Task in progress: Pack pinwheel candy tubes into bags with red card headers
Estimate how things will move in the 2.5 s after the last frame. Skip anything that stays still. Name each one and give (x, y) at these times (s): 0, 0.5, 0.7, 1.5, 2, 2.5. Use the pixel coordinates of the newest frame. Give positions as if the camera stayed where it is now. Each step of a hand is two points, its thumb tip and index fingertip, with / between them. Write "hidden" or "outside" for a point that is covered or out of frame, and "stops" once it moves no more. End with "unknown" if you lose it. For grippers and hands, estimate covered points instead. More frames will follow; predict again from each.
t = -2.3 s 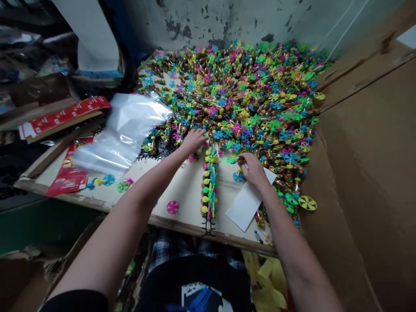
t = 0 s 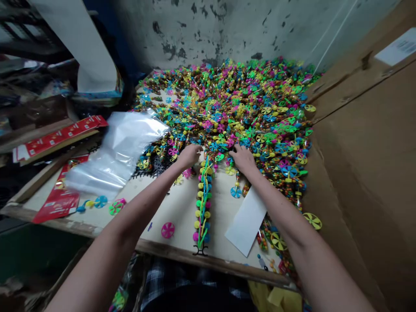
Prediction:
pinwheel candy tube with yellow cap: hidden hidden hidden (188, 172) (179, 200) (181, 241)
pink pinwheel candy tube with blue cap: hidden hidden hidden (238, 168) (232, 230) (219, 251)
left hand: (198, 155)/(203, 153) (225, 142)/(227, 141) (224, 140)/(226, 142) (193, 175)/(189, 177) (175, 205)/(176, 202) (182, 246)/(182, 239)
right hand: (234, 157)/(229, 156) (235, 168)/(225, 167) (245, 164)/(235, 161) (236, 169)/(236, 171) (225, 241)/(229, 230) (214, 256)/(213, 247)

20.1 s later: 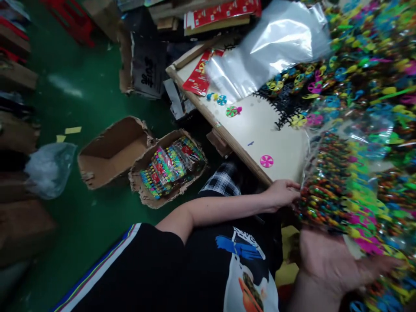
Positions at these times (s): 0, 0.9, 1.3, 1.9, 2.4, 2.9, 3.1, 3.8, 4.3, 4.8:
black rack of pinwheel candy tubes: (341, 192) (339, 159) (341, 165) (343, 166) (346, 174) (342, 179) (325, 188) stops
clear plastic bag: (344, 169) (325, 169) (334, 164) (334, 165) (337, 176) (326, 184) (319, 190) (310, 205) stops
white rectangular card: (354, 247) hidden hidden hidden (357, 267) outside stops
left hand: (303, 198)/(304, 192) (281, 203)/(274, 207) (280, 185)/(297, 174) (295, 191)/(312, 185) (302, 189)/(311, 194) (296, 202)/(300, 202) (279, 196)/(273, 192) (260, 219)/(247, 220) (244, 231)/(245, 229) (243, 234)/(247, 234)
right hand: (398, 243)/(366, 211) (326, 184)/(329, 185) (320, 200)/(331, 198) (326, 199)/(332, 193) (354, 294)/(361, 283) outside (306, 241)/(324, 231) (271, 244)/(260, 233) (246, 226)/(245, 225) (249, 234)/(247, 235)

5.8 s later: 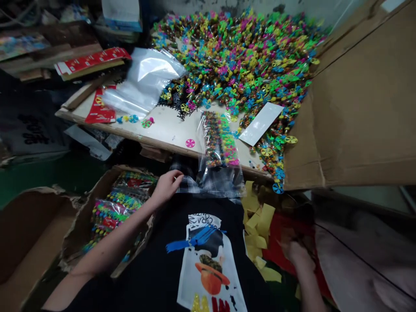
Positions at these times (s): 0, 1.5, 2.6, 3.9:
black rack of pinwheel candy tubes: (219, 140) (220, 138) (218, 129) (215, 140)
clear plastic bag: (218, 154) (219, 138) (217, 129) (216, 135)
left hand: (185, 177)/(186, 177) (197, 156)/(194, 167) (218, 163)/(222, 150) (194, 110)/(191, 119)

